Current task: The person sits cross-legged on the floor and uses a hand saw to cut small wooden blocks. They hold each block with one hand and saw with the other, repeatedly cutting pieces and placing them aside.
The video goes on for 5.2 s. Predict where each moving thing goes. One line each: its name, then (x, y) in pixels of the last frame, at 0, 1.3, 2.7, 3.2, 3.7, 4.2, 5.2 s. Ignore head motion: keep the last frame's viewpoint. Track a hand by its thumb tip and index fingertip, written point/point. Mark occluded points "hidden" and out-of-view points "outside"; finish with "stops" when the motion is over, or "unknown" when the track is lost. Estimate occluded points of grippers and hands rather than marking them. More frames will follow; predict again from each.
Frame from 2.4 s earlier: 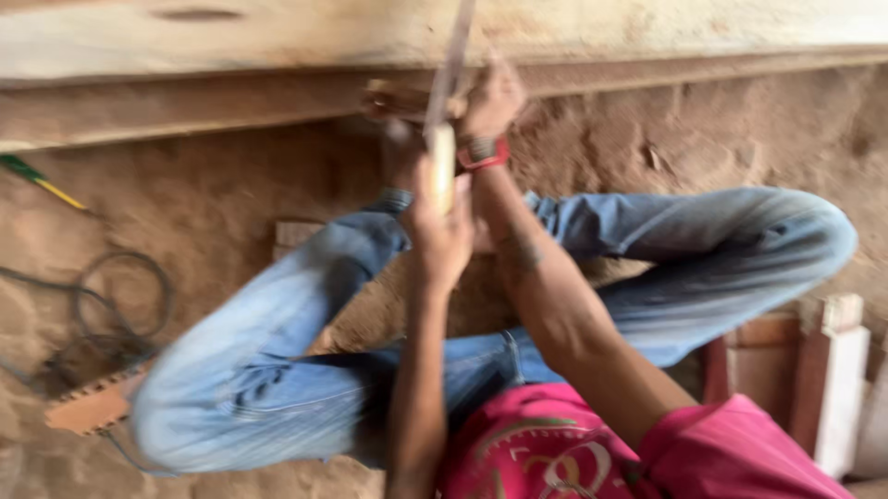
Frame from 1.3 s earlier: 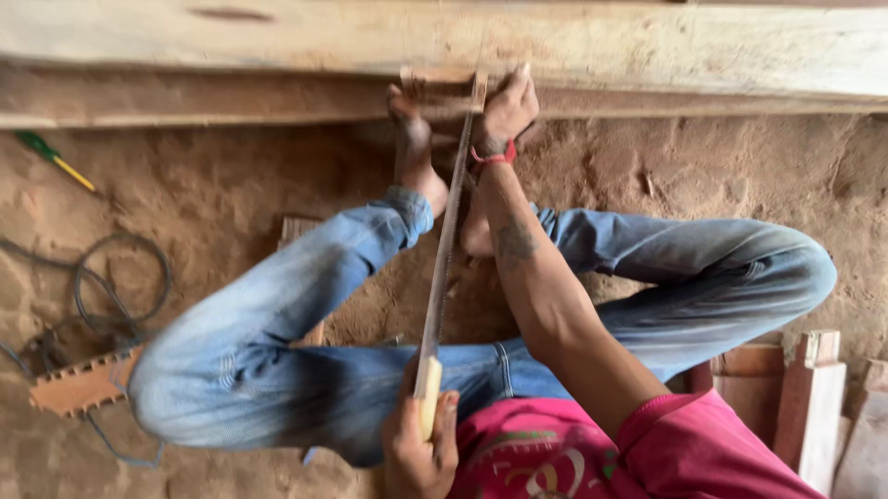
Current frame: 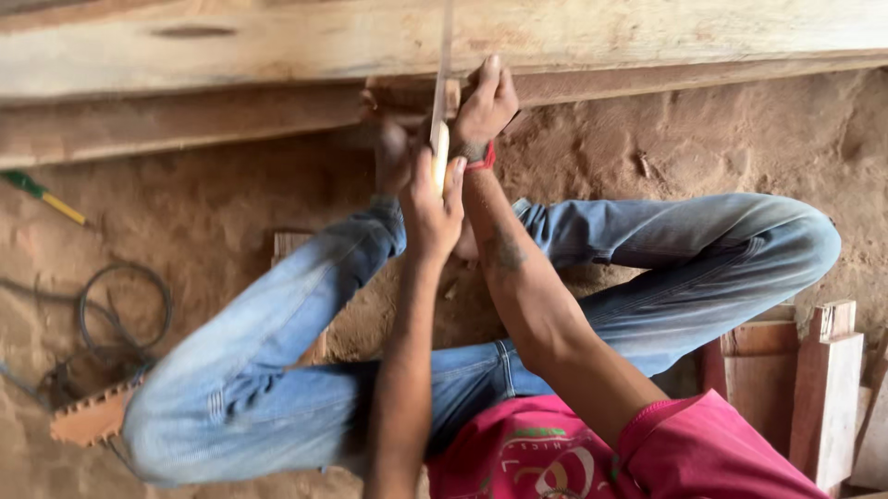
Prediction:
hand saw with pale yellow handle: (444, 62) (448, 252) (454, 336) (378, 224) (322, 177) (400, 132) outside
reddish-brown wooden block with tenon: (419, 97) (420, 85) (446, 77) (433, 18) outside outside (519, 4)
left hand: (460, 155)/(441, 140) (470, 387)/(451, 372) (431, 460)/(413, 441) (415, 403)/(387, 377) (402, 360)/(383, 354) (453, 301)/(420, 252) (459, 82)/(429, 50)
right hand: (503, 42)/(479, 67) (516, 30)/(484, 55) (451, 81)/(477, 52) (460, 12)/outside (464, 3)/outside (459, 6)/outside (466, 10)/outside

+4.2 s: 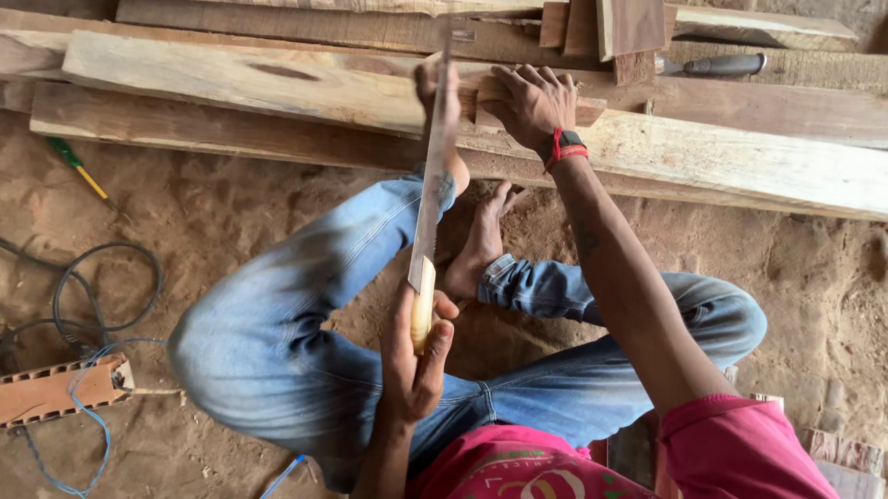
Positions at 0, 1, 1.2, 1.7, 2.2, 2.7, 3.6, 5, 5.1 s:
hand saw with pale yellow handle: (434, 173) (477, 72) (470, 97) (477, 57) (456, 150) (432, 245) (464, 130) (384, 152) (383, 154)
left hand: (445, 324)/(425, 276) (480, 158)/(462, 130) (466, 215)/(453, 183) (486, 128)/(466, 94) (451, 267)/(445, 253) (425, 398)/(402, 383) (460, 237)/(452, 205) (394, 303)/(368, 278) (395, 304)/(368, 279)
right hand: (488, 109)/(499, 68) (493, 112)/(486, 88) (491, 119)/(484, 94) (490, 113)/(482, 86) (490, 113)/(478, 92) (493, 104)/(486, 82) (498, 104)/(501, 72) (508, 101)/(513, 63) (507, 99)/(514, 64)

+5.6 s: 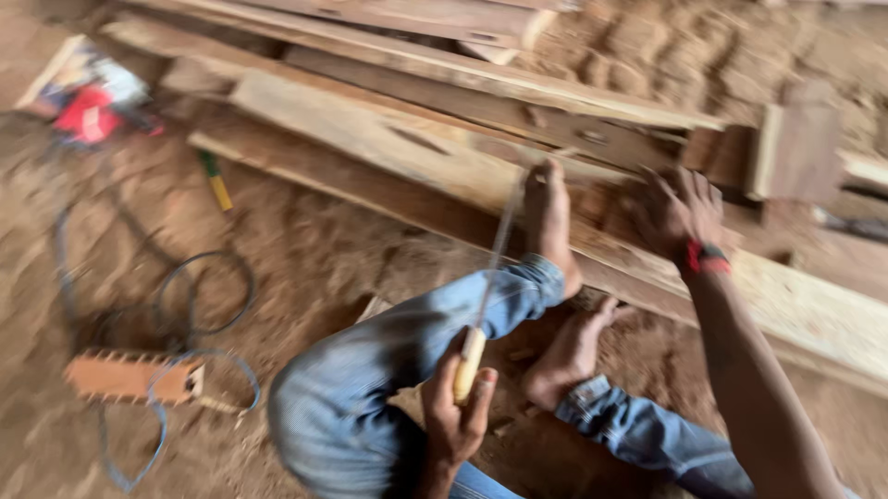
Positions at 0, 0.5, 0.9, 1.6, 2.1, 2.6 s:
hand saw with pale yellow handle: (497, 263) (497, 262) (488, 225) (560, 252) (596, 176) (533, 270)
reddish-brown wooden block with tenon: (649, 219) (643, 215) (645, 213) (635, 225) (630, 226) (623, 225)
left hand: (486, 375)/(467, 341) (487, 376)/(470, 350) (459, 386)/(438, 369) (532, 382)/(519, 333) (571, 269)/(557, 238) (493, 402)/(481, 381)
right hand: (626, 206)/(646, 168) (621, 247)/(624, 188) (618, 205)/(641, 181) (593, 216)/(618, 172) (593, 213)/(593, 194) (592, 211)/(591, 194)

